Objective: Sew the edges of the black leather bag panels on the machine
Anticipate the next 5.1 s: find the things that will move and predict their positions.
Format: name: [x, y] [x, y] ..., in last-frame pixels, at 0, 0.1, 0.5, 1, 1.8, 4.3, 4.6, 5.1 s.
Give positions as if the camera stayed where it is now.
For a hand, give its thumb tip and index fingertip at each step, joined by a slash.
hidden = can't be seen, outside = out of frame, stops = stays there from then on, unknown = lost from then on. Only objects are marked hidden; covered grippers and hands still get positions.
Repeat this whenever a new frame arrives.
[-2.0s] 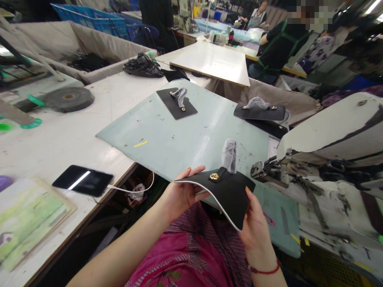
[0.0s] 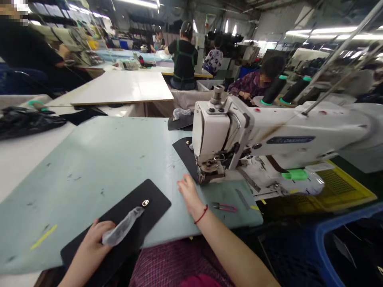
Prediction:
black leather panel with wrapped handle: [119, 229] [121, 244] outside outside outside outside outside outside
left hand: [121, 234]/[117, 233] [118, 246]/[114, 248] outside outside outside/[164, 257] unknown
right hand: [178, 183]/[180, 175] [175, 187]/[174, 181] [193, 222]/[189, 206] [212, 230]/[205, 228] outside [206, 242]/[201, 247] [218, 251]/[211, 255] [220, 262]/[212, 271]

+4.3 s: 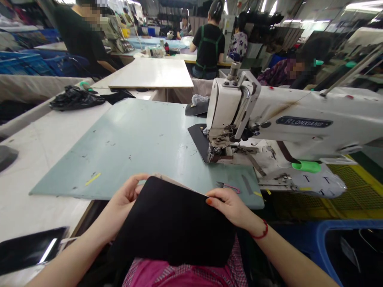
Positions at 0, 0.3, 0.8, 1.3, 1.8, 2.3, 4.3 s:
black leather panel with wrapped handle: [175, 225] [188, 228] [186, 227] [181, 223] [178, 217] [179, 216] [172, 192]
right hand: [207, 198]/[202, 204] [216, 207]/[209, 211] [216, 214]/[209, 220] [201, 209]/[192, 210] [191, 205]/[182, 207] [183, 200]/[173, 204] [187, 207]/[178, 212]

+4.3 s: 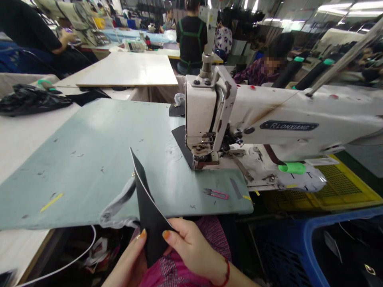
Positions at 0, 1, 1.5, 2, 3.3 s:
black leather panel with wrapped handle: [150, 211] [179, 165] [180, 161] [179, 161] [170, 146]
left hand: [141, 230]/[159, 228] [184, 155]/[183, 153] [184, 159]/[185, 162] [184, 162]/[183, 160] [183, 157]/[180, 159]
right hand: [162, 234]/[154, 239] [193, 163]/[185, 174] [192, 162]/[186, 173] [191, 164]/[187, 177] [190, 160]/[183, 172]

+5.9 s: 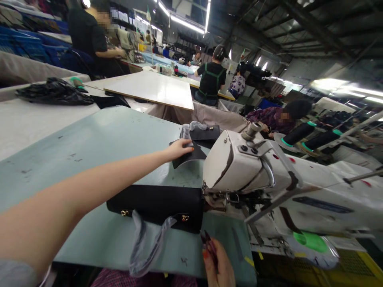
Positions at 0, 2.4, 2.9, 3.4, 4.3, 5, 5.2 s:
black leather panel with wrapped handle: [157, 206] [149, 215] [144, 209] [146, 213] [142, 208] [135, 207] [140, 202]
right hand: [209, 250]/[205, 241] [199, 216]/[202, 235] [198, 227]/[195, 244] [202, 230]/[193, 246] [197, 231]/[187, 247] [198, 226]/[190, 246] [200, 219]/[192, 239]

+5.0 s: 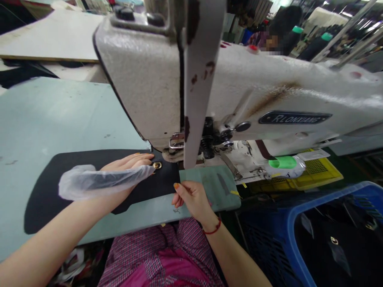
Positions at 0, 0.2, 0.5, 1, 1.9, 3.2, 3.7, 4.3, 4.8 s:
black leather panel with wrapped handle: [103, 187] [105, 181] [112, 176] [135, 169] [126, 173] [122, 180] [137, 198] [134, 199] [164, 216]
left hand: [142, 169]/[150, 166] [147, 161]/[147, 165] [149, 156]/[147, 156] unknown
right hand: [175, 183]/[174, 200] [175, 177]/[174, 195] [174, 171]/[173, 189] [172, 164]/[171, 181] [173, 167]/[175, 180] [171, 200]/[168, 209] [186, 186]/[183, 181] [163, 165]/[166, 182] [169, 168]/[177, 181]

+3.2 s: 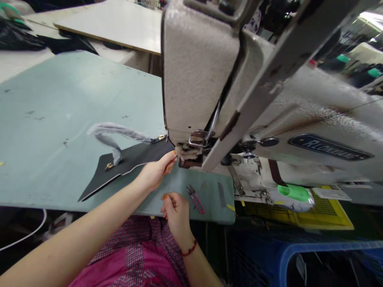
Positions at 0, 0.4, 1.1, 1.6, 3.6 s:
black leather panel with wrapped handle: [129, 162] [137, 183] [134, 183] [157, 210] [160, 216]
left hand: [177, 154]/[173, 165] [177, 162]/[181, 176] unknown
right hand: [167, 196]/[162, 203] [186, 186]/[184, 180] [169, 159]/[168, 176] [175, 163]/[178, 179] [174, 197]/[178, 217]

